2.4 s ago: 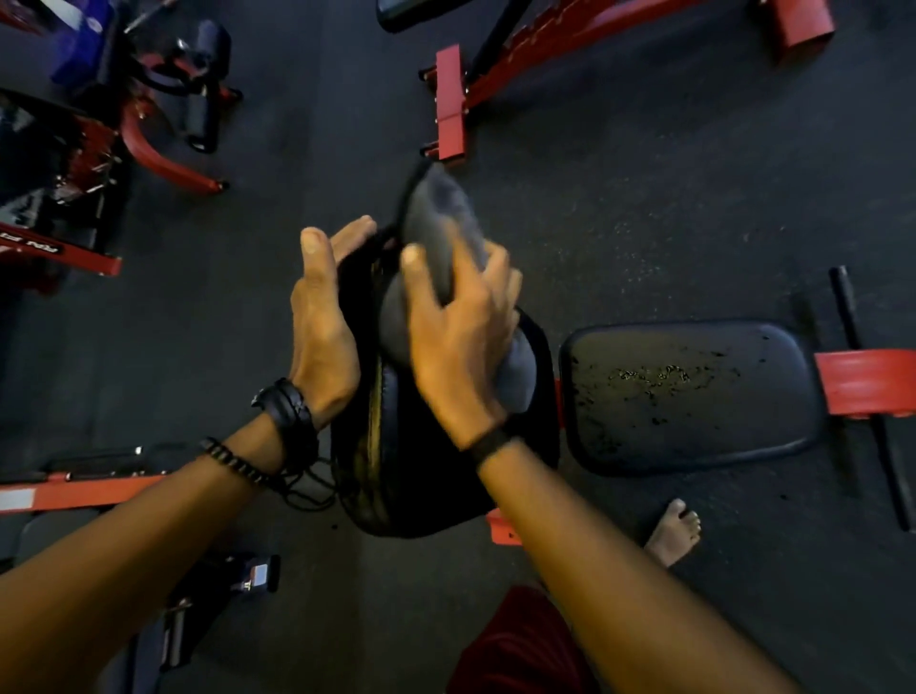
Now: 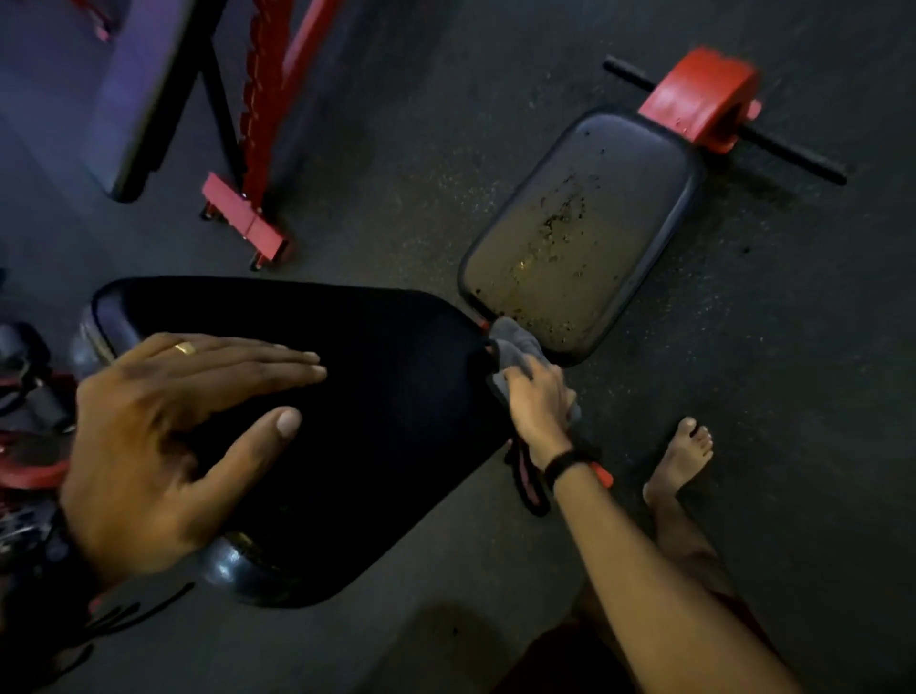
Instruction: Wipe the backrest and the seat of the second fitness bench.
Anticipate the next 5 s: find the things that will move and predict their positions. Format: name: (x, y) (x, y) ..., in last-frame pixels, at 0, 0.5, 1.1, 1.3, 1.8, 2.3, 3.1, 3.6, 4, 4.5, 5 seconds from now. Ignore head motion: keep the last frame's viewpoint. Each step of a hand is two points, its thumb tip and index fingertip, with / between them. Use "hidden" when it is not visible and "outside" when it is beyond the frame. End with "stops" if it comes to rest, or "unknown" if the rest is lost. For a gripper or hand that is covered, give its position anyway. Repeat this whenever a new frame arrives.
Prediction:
grey and pink cleaning cloth: (518, 361) (459, 338) (483, 250) (491, 235) (507, 202) (502, 241) (522, 182) (588, 66) (570, 175) (532, 263) (516, 242)
left hand: (300, 398)/(318, 359) (308, 406)/(306, 288) (313, 273)/(222, 195) (361, 178)/(306, 187) (532, 239)/(505, 269) (542, 256)/(531, 274) (557, 179)/(499, 203) (640, 124)/(616, 151) (635, 210)/(613, 309) (626, 280)/(625, 319) (596, 311)/(599, 343)
right hand: (513, 363)/(516, 352) (472, 340)/(446, 340) (526, 247)/(494, 248) (539, 182)/(522, 191) (571, 134)/(562, 151) (510, 198)/(499, 178) (510, 157)/(505, 181) (501, 52)/(502, 73) (525, 171)/(471, 210) (578, 299)/(531, 305) (533, 282)/(500, 280)

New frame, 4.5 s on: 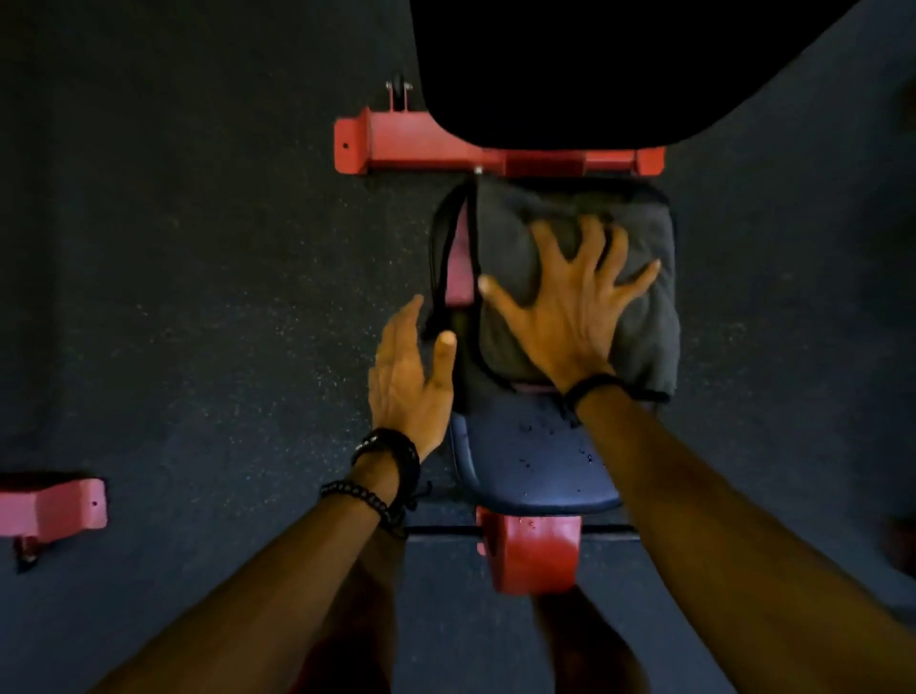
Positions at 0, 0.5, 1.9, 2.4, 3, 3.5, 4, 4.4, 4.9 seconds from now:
grey and pink cleaning cloth: (572, 283) (612, 295) (641, 270) (643, 262) (635, 301) (625, 305) (545, 463) (537, 470) (505, 402)
left hand: (447, 332)/(417, 293) (450, 271)/(424, 246) (488, 279)/(434, 244) (489, 279)/(434, 244) (488, 282)/(436, 248) (490, 280)/(437, 247) (472, 286)/(429, 249) (407, 315)/(391, 288) (345, 305)/(335, 283)
right hand: (485, 280)/(536, 236) (553, 262)/(598, 237) (642, 228)/(692, 210) (642, 222)/(686, 205) (612, 275)/(660, 245) (593, 273)/(631, 243) (482, 498)/(452, 478) (473, 504)/(434, 481) (451, 458)/(431, 411)

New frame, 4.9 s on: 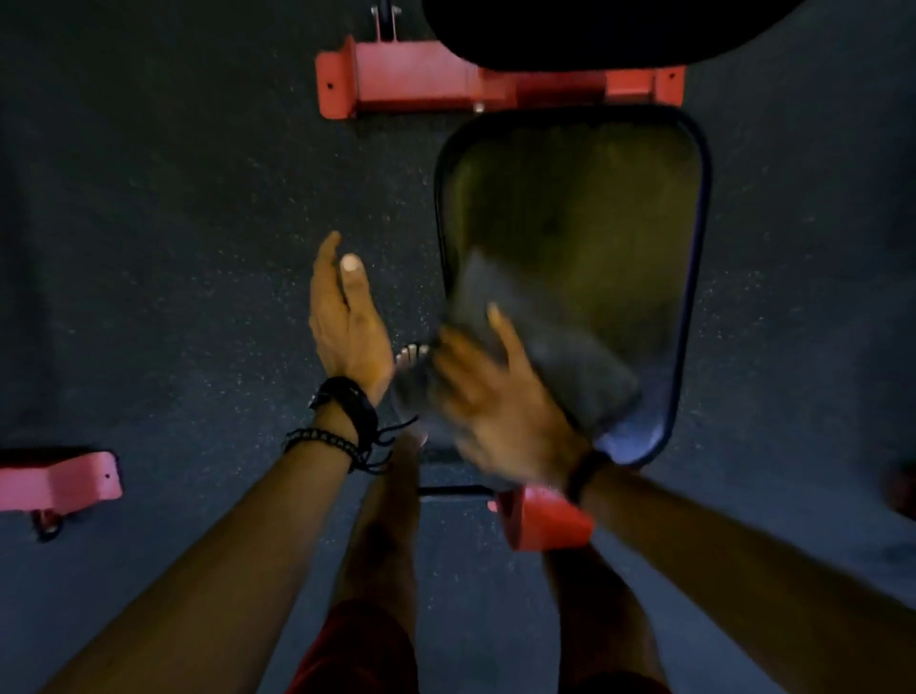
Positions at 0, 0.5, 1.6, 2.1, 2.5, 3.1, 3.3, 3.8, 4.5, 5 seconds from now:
grey and pink cleaning cloth: (522, 358) (520, 178) (631, 384) (640, 354) (609, 435) (639, 421) (615, 446) (664, 286) (500, 395) (645, 375)
left hand: (342, 258)/(329, 234) (364, 238)/(334, 206) (453, 210)/(413, 175) (447, 288)/(432, 214) (414, 254)/(413, 212) (534, 291)/(538, 232) (562, 248)/(571, 193) (496, 220)/(491, 176) (398, 221)/(400, 192) (466, 308)/(470, 275)
right hand: (467, 419)/(443, 371) (456, 198)/(463, 142) (571, 385)/(604, 334) (618, 321)/(667, 296) (560, 440)/(598, 393) (643, 418)/(663, 437) (621, 405)/(665, 440) (622, 279)/(660, 273) (473, 443)/(466, 388) (619, 418)/(657, 403)

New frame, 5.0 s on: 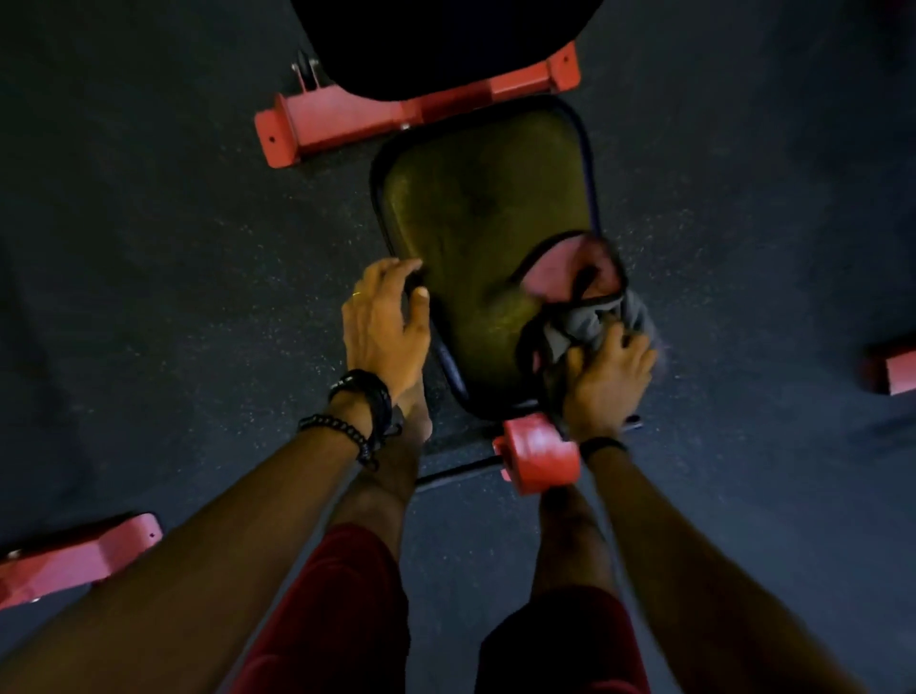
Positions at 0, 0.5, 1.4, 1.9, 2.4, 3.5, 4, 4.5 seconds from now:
grey and pink cleaning cloth: (584, 315) (639, 453) hidden hidden hidden hidden hidden outside
left hand: (421, 291)/(420, 266) (565, 386)/(545, 320) unknown
right hand: (572, 354)/(600, 336) (619, 487)/(650, 441) unknown

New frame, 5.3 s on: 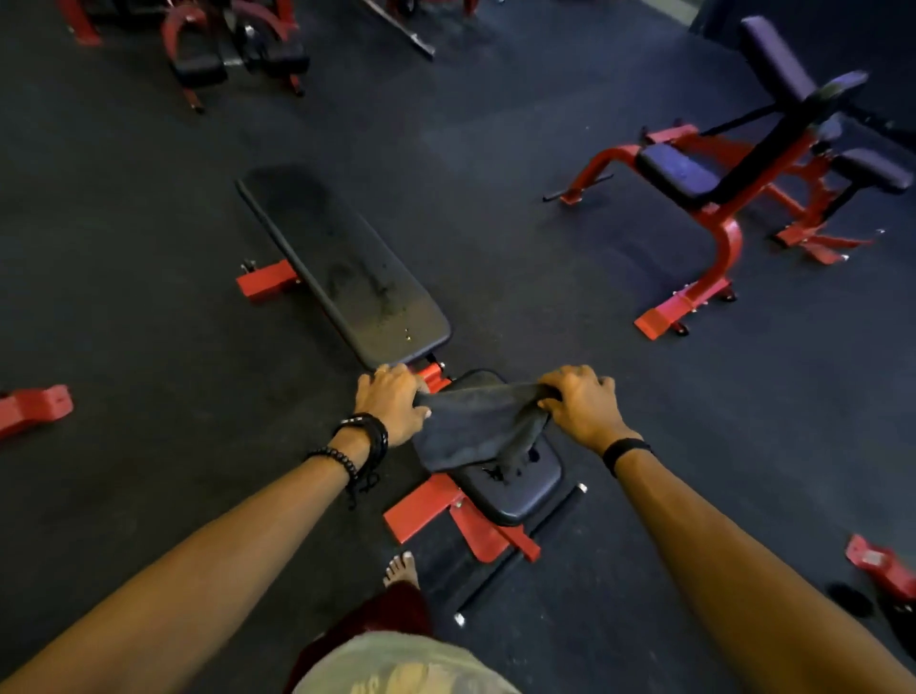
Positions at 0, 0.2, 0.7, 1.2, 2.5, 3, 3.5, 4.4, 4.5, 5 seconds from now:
grey and pink cleaning cloth: (481, 425) (497, 369) (499, 416) (490, 417) (520, 411) (507, 392) (496, 382) (485, 380) (475, 384) (471, 385)
left hand: (431, 407)/(428, 391) (452, 398)/(447, 380) (482, 451)/(470, 448) (485, 462)/(470, 464) (447, 436)/(420, 436) stops
right hand: (545, 397)/(538, 382) (560, 374)/(548, 360) (534, 393)/(527, 390) (514, 441)/(499, 424) (510, 426)/(516, 404) (497, 397)/(502, 379) (485, 385)/(490, 370) (464, 379)/(469, 366) (440, 389)/(442, 376) (440, 389)/(443, 374)

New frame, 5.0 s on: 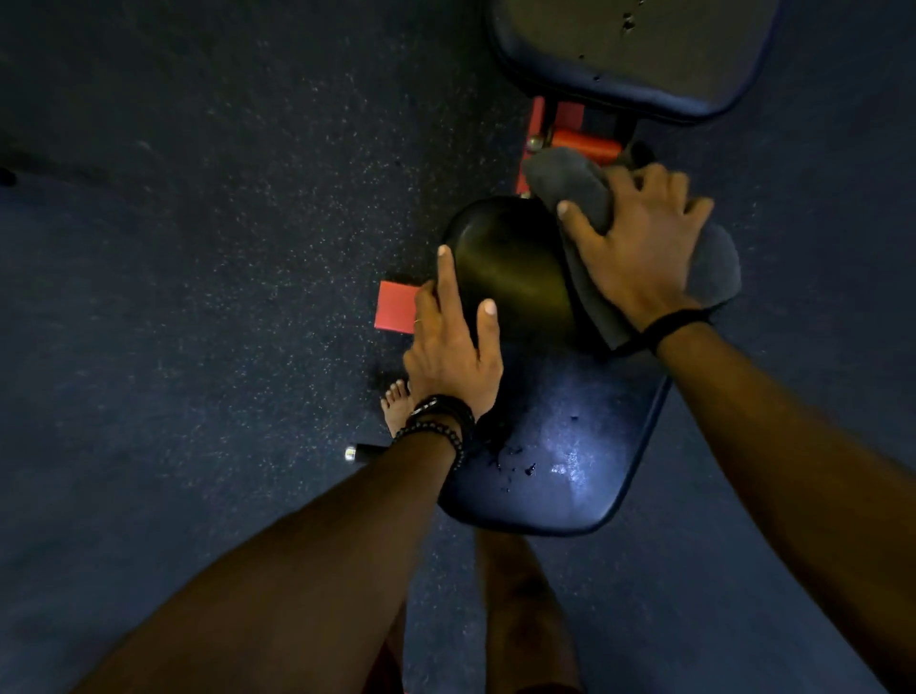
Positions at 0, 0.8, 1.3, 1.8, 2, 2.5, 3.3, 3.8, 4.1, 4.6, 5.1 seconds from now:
grey and pink cleaning cloth: (630, 250) (489, 310) (470, 423) (626, 337) (614, 373) (676, 302) (629, 457) (626, 459) (659, 263) (613, 289) (580, 404)
left hand: (484, 296)/(439, 249) (328, 305)/(342, 290) (359, 303)/(372, 291) (437, 313)/(434, 297) (435, 316)/(441, 309) (436, 317)/(427, 322) (445, 319)/(429, 324) (463, 322)/(424, 282) (461, 321)/(420, 281) (385, 345)/(353, 298) (363, 287)/(343, 240)
right hand: (568, 202)/(607, 177) (389, 364)/(419, 329) (385, 469)/(371, 435) (570, 341)/(617, 298) (563, 393)/(610, 382) (670, 300)/(712, 293) (609, 438)/(658, 425) (604, 448)/(655, 427) (659, 246)/(711, 230) (577, 241)/(624, 235) (538, 398)/(570, 356)

